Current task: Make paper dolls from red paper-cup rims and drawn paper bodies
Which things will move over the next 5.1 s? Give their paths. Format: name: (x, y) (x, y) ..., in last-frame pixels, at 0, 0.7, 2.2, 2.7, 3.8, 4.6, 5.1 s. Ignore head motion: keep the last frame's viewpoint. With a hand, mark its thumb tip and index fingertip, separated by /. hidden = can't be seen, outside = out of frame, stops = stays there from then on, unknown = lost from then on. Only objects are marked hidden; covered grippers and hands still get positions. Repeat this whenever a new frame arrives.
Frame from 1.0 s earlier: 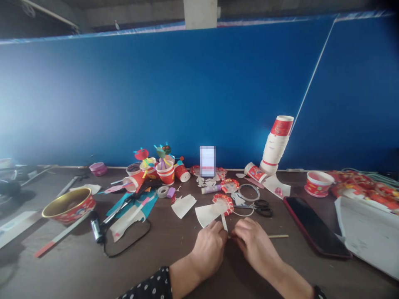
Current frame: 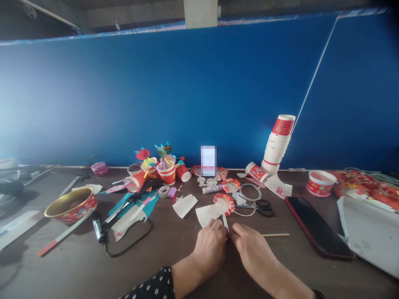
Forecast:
wooden stick: (266, 235) (261, 232) (259, 228) (258, 227) (257, 225) (259, 225) (261, 224)
left hand: (223, 236)/(225, 239) (221, 233)/(222, 239) (225, 228)/(222, 233) (225, 233)/(224, 236) (223, 234)/(225, 233) (222, 232)/(225, 227) (222, 233)/(227, 221)
right hand: (236, 232)/(233, 242) (236, 238)/(229, 241) (237, 242)/(226, 234) (234, 239)/(225, 236) (234, 236)/(226, 227) (236, 232)/(226, 224) (237, 224)/(226, 217)

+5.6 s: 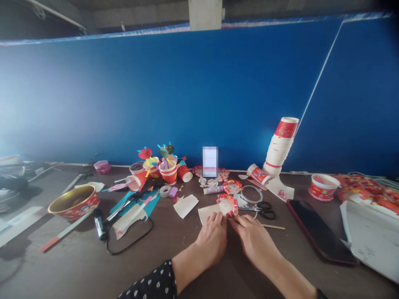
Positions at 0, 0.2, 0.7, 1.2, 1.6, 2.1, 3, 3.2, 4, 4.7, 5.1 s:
red paper-cup base with curled fringe: (228, 206) (228, 206) (226, 205) (227, 205) (228, 206) (227, 205) (226, 203) (225, 204) (226, 205) (224, 197) (213, 203)
wooden stick: (264, 225) (264, 224) (256, 222) (258, 223) (258, 225) (278, 232) stops
left hand: (224, 234)/(228, 223) (224, 231)/(228, 219) (226, 218)/(225, 221) (229, 216)/(224, 222) (227, 215)/(223, 222) (225, 216)/(224, 221) (226, 215)/(224, 220) (227, 214)/(227, 217) (214, 215)/(214, 219) (220, 208)/(214, 214) (220, 206)/(218, 205)
right hand: (238, 227)/(228, 222) (239, 226)/(229, 223) (245, 217)/(243, 223) (248, 218)/(243, 224) (258, 217)/(254, 224) (232, 214)/(229, 221) (232, 214)/(228, 220) (232, 214)/(227, 216) (238, 216)/(236, 219) (237, 218)/(239, 214) (231, 222)/(228, 219)

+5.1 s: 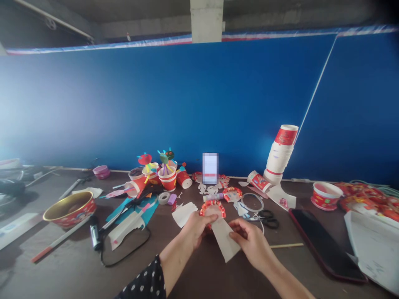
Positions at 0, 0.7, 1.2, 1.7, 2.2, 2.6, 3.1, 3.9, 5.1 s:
red paper-cup base with curled fringe: (213, 212) (219, 218) (220, 221) (221, 228) (211, 214) (204, 207) (196, 200) (207, 202) (209, 203)
black-handled scissors: (262, 218) (262, 218) (262, 218) (262, 218) (262, 215) (265, 218) (252, 231) (227, 235) (226, 232)
left hand: (220, 214)/(217, 213) (228, 224)/(225, 219) (229, 229)/(226, 223) (228, 238)/(227, 226) (218, 220)/(216, 210) (211, 211)/(207, 206) (203, 201)/(198, 200) (214, 201)/(209, 198) (217, 203)/(212, 199)
right hand: (231, 232)/(228, 229) (228, 227)/(227, 234) (229, 229)/(231, 238) (237, 229)/(241, 242) (278, 225)/(262, 214) (280, 227)/(267, 222) (252, 235)/(258, 238) (223, 240)/(227, 255) (221, 244)/(228, 254)

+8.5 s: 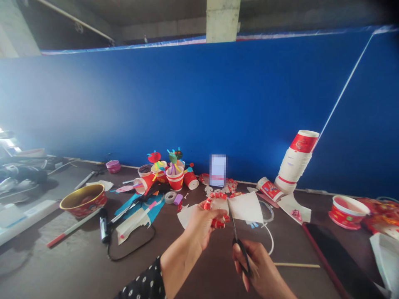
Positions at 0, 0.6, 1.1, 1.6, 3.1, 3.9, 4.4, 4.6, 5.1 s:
red paper-cup base with curled fringe: (217, 208) (216, 207) (217, 209) (218, 209) (217, 208) (206, 219) (208, 224) (207, 222) (203, 220)
black-handled scissors: (236, 239) (236, 240) (236, 239) (237, 240) (235, 240) (238, 263) (255, 276) stops
left hand: (227, 211)/(219, 204) (226, 211)/(219, 203) (227, 212)/(220, 204) (228, 213)/(223, 205) (227, 212)/(223, 204) (214, 212)/(211, 209) (207, 223)/(214, 217) (206, 214)/(215, 209) (231, 237)/(230, 237)
right hand: (231, 245)/(236, 266) (231, 243)/(233, 264) (233, 241)/(234, 263) (237, 244)/(231, 261) (230, 242)/(231, 263) (239, 288)/(253, 291) outside/(267, 278) outside/(268, 276) (256, 224)/(253, 220)

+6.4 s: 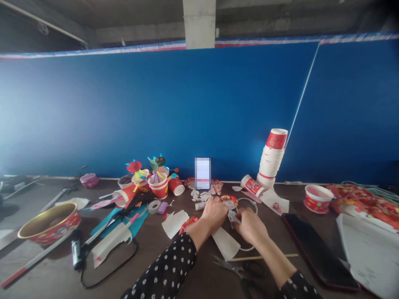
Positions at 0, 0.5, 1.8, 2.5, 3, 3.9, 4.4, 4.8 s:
drawn paper doll body: (233, 218) (233, 219) (237, 226) (260, 235) (246, 225) (228, 248) stops
curved white cup-rim strip: (248, 249) (248, 249) (245, 241) (263, 255) (267, 251) (263, 230) (263, 230) hidden
left hand: (224, 212)/(223, 215) (224, 209)/(223, 212) (223, 210)/(222, 213) (225, 214)/(226, 215) (219, 235)/(212, 236) (216, 245)/(218, 247) (222, 262)/(230, 257) (224, 265)/(228, 259)
right hand: (235, 221)/(237, 215) (234, 215)/(235, 219) (237, 225)/(233, 222) (257, 231)/(255, 230) (246, 220)/(248, 225) (228, 239)/(228, 238) (226, 238)/(230, 239) (234, 226)/(238, 232)

